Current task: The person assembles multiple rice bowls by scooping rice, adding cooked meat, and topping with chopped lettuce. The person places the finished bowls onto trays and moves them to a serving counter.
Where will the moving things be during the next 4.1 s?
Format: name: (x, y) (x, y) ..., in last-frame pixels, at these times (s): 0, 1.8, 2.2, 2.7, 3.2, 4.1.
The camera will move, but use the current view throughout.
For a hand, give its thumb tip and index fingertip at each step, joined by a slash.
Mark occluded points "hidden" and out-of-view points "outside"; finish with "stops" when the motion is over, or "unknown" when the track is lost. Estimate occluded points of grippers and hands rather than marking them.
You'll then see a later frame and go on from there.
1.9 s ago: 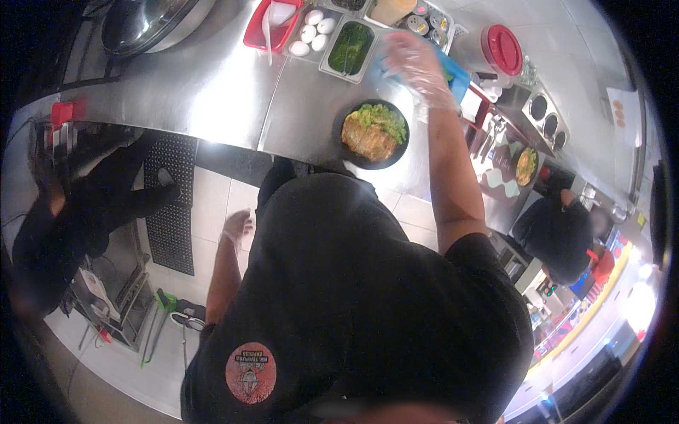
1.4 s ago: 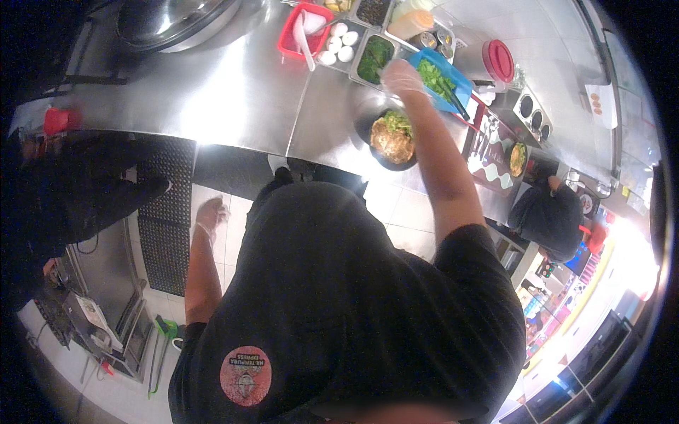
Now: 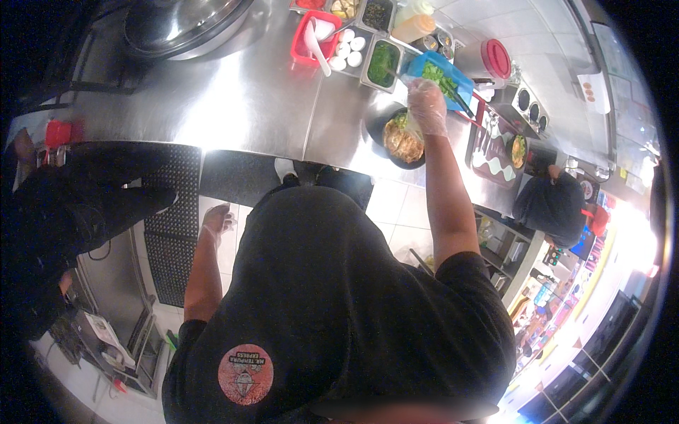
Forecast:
small metal tongs: (404, 81) (423, 154) (415, 96) (393, 73) stops
left hand: (228, 207)/(230, 208) (220, 209)/(222, 210) (221, 204)/(222, 207) (220, 220)/(222, 221) (222, 207)/(224, 209) (225, 213)/(225, 214)
right hand: (409, 84)/(412, 88) (432, 159)/(437, 157) (430, 105)/(435, 106) (398, 76)/(403, 77) (410, 80)/(413, 83) (408, 78)/(410, 79)

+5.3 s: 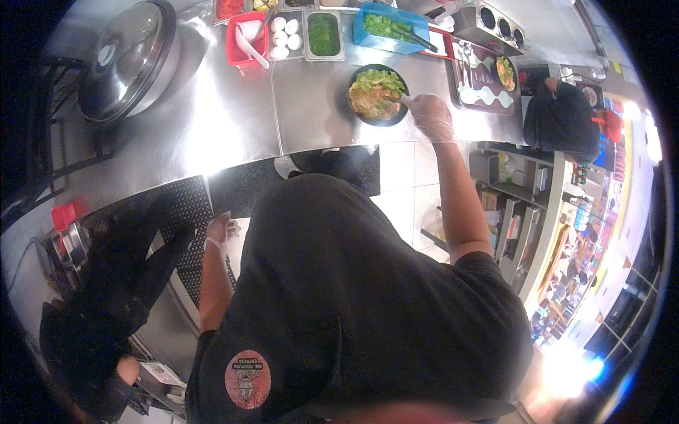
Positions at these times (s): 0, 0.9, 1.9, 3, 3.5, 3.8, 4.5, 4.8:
black rice bowl with meat and lettuce: (378, 95) (378, 95) (402, 109) (488, 92) stops
left hand: (228, 212)/(230, 214) (261, 160)/(261, 152) (372, 129)/(365, 116) (449, 98)/(437, 93) (426, 90)/(418, 89) (362, 90)/(349, 92) (345, 34)/(331, 28) (341, 51)/(326, 49)
right hand: (403, 98)/(415, 110) (361, 59)/(363, 56) (470, 226)/(467, 222) (503, 176)/(499, 176) (501, 95)/(497, 95) (501, 101)/(498, 102) stops

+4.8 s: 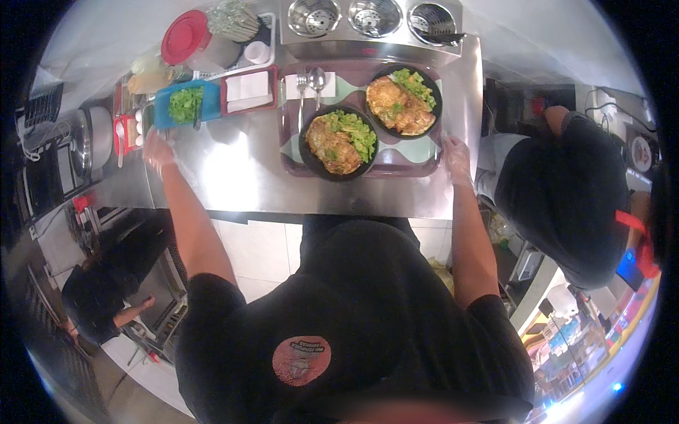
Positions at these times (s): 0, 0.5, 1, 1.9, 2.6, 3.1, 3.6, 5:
black rice bowl with meat and lettuce: (339, 143) (337, 145) (332, 141) (350, 409) outside outside (455, 417) (484, 398)
maroon patterned tray with cutlery: (361, 120) (363, 122) (355, 117) (375, 370) (389, 406) (425, 409) (448, 401) (472, 378)
black rice bowl with meat and lettuce: (403, 102) (405, 103) (407, 112) (387, 394) (385, 421) (416, 422) (441, 412) (462, 384)
left hand: (165, 127)/(160, 125) (279, 135)/(275, 139) (278, 114)/(275, 117) (362, 277)/(370, 264) (419, 375)/(423, 370) (451, 391)/(453, 386) (472, 386)/(473, 382) (512, 373)/(512, 371)
right hand: (443, 137)/(441, 142) (436, 135)/(433, 135) (428, 147)/(428, 145) (359, 382)/(358, 376) (360, 409)/(363, 407) (391, 415)/(393, 413) (420, 407)/(421, 405) (456, 380)/(456, 377)

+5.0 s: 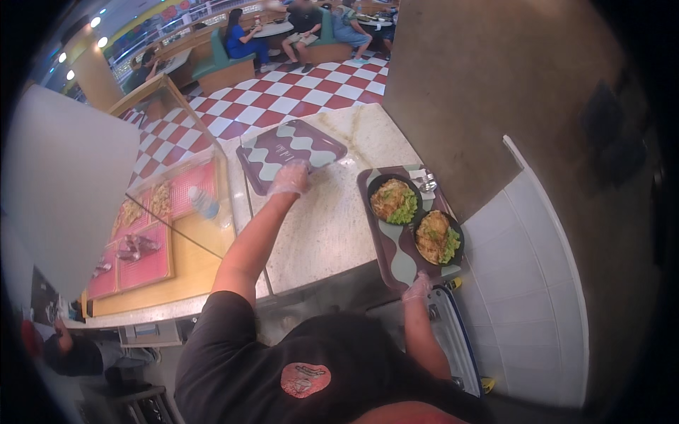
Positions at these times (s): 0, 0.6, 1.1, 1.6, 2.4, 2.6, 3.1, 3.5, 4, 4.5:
black rice bowl with meat and lettuce: (394, 201) (420, 171) (420, 171) (404, 209) (396, 208) (395, 224) (395, 224) (395, 224) hidden hidden
maroon patterned tray with cutlery: (408, 228) (397, 196) (397, 196) (382, 229) (375, 226) (376, 242) (376, 242) (376, 242) hidden hidden
black rice bowl with meat and lettuce: (438, 238) (411, 206) (411, 206) (383, 241) (356, 243) (360, 268) (360, 268) (360, 268) hidden hidden
empty maroon patterned tray: (291, 154) (333, 156) (309, 313) (280, 422) outside outside outside outside outside outside
left hand: (302, 180)/(304, 177) (305, 193)/(306, 185) (277, 349)/(265, 345) outside outside unknown
right hand: (418, 270)/(415, 269) (370, 249)/(365, 252) (432, 249)/(428, 253) (404, 254)/(404, 255) (350, 252)/(349, 258) (336, 282)/(334, 283) (334, 348)/(332, 346) (289, 376)/(293, 377) outside outside

